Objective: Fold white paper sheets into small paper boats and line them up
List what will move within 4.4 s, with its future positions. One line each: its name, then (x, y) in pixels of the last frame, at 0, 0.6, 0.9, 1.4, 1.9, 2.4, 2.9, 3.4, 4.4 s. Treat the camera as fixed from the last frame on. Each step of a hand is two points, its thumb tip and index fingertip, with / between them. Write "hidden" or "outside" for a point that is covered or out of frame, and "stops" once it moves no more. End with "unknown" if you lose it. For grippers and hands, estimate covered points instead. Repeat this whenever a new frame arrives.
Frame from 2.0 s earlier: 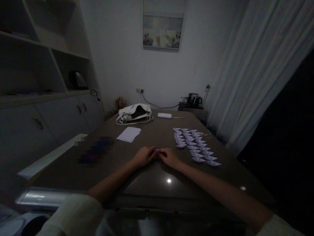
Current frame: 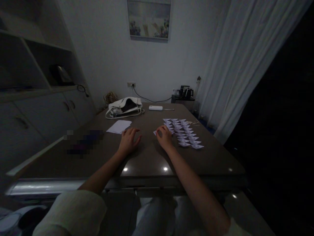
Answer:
folded white paper boat: (156, 133) (156, 133) (158, 133) (158, 133) (156, 135) (151, 137) (149, 137) (146, 134) (146, 135)
left hand: (140, 135)/(139, 131) (141, 135)/(139, 127) (141, 135)/(141, 128) (143, 139)/(143, 134) (148, 140)/(151, 134) (150, 137)/(151, 137) (148, 137)/(149, 137) (145, 134)/(146, 135) (144, 135)/(146, 135)
right hand: (157, 131)/(156, 131) (157, 132)/(157, 132) (158, 132)/(158, 132) (158, 131)/(158, 132) (156, 134)/(156, 134) (151, 137)/(152, 137) (149, 137)/(149, 137) (147, 134)/(148, 136) (148, 134)/(149, 136)

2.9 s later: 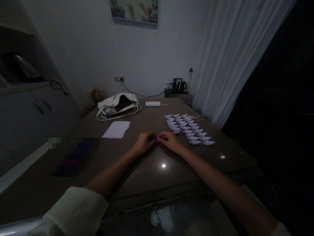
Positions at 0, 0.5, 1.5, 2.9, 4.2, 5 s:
folded white paper boat: (157, 140) (153, 136) (153, 138) (156, 133) stops
right hand: (158, 139)/(158, 140) (155, 136)/(155, 138) (155, 137)/(156, 138) (158, 131)/(159, 132) (155, 134)/(155, 135) (156, 136)/(157, 138)

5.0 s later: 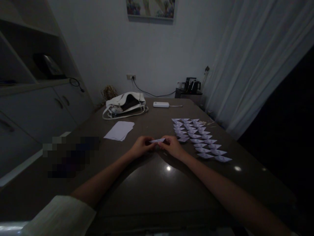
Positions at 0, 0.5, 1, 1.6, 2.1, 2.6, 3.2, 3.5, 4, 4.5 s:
left hand: (158, 144)/(156, 146) (158, 141)/(154, 147) (159, 144)/(155, 148) (158, 141)/(156, 150) (159, 143)/(157, 151) (160, 147)/(159, 142) (159, 143)/(160, 142) (158, 142)/(160, 142) (159, 142)/(160, 142) (156, 141)/(158, 138)
right hand: (158, 143)/(159, 145) (160, 139)/(161, 144) (159, 139)/(161, 147) (162, 135)/(164, 143) (157, 143)/(160, 149) (161, 137)/(161, 146) (159, 140)/(158, 143) (158, 140)/(158, 144) (158, 142)/(158, 143) (160, 139)/(160, 142)

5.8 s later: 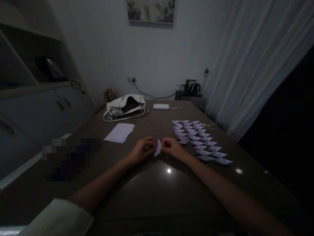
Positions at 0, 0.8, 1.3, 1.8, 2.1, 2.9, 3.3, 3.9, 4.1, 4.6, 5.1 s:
folded white paper boat: (158, 148) (157, 144) (158, 147) (159, 144) (157, 144) (160, 151) (161, 155) (181, 141) (184, 145) (186, 147) (187, 147)
left hand: (157, 149)/(158, 149) (154, 145)/(156, 145) (157, 148)/(159, 145) (158, 146)/(155, 145) (156, 146)/(155, 150) (159, 152)/(154, 155) stops
right hand: (159, 149)/(164, 148) (161, 144)/(161, 145) (157, 146)/(159, 147) (160, 144)/(161, 146) (161, 140)/(162, 143) (165, 147)/(165, 147) (165, 152)/(164, 152) (187, 138)/(186, 137) (190, 142)/(188, 142) (191, 144)/(190, 144) (192, 139)/(190, 139)

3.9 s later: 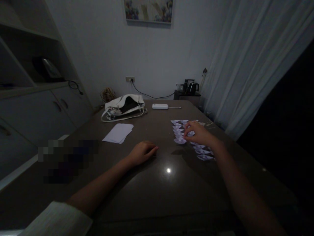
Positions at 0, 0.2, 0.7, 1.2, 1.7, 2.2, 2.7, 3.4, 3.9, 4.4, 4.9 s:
folded white paper boat: (180, 140) (183, 145) (185, 147) (186, 146) (186, 146) (185, 147) (185, 147) (183, 148) stops
left hand: (158, 148)/(154, 155) (158, 149)/(154, 155) (158, 149)/(154, 155) (158, 149)/(154, 155) (158, 149)/(154, 155) (158, 149)/(155, 155) (159, 150)/(155, 155) (128, 135)/(116, 132) (124, 136)/(116, 129) (125, 135)/(117, 133) (128, 138)/(124, 130)
right hand: (186, 137)/(185, 137) (189, 142)/(188, 142) (190, 143)/(189, 143) (191, 139)/(189, 138) (189, 141)/(187, 141) (189, 145)/(187, 144) (188, 143)/(188, 144) (182, 132)/(187, 136) (179, 133)/(183, 136) (173, 135)/(177, 138) (171, 138)/(175, 141)

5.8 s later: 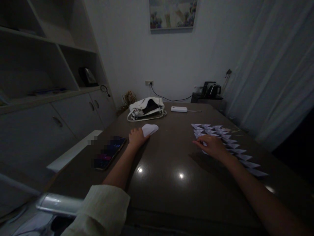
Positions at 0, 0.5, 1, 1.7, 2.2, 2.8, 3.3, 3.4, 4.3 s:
left hand: (150, 135)/(140, 131) (146, 133)/(137, 131) (146, 134)/(139, 133) (144, 134)/(137, 133) (144, 134)/(138, 131) (144, 133)/(138, 130) (143, 134)/(140, 133) (143, 134)/(140, 132) (147, 135)/(142, 133)

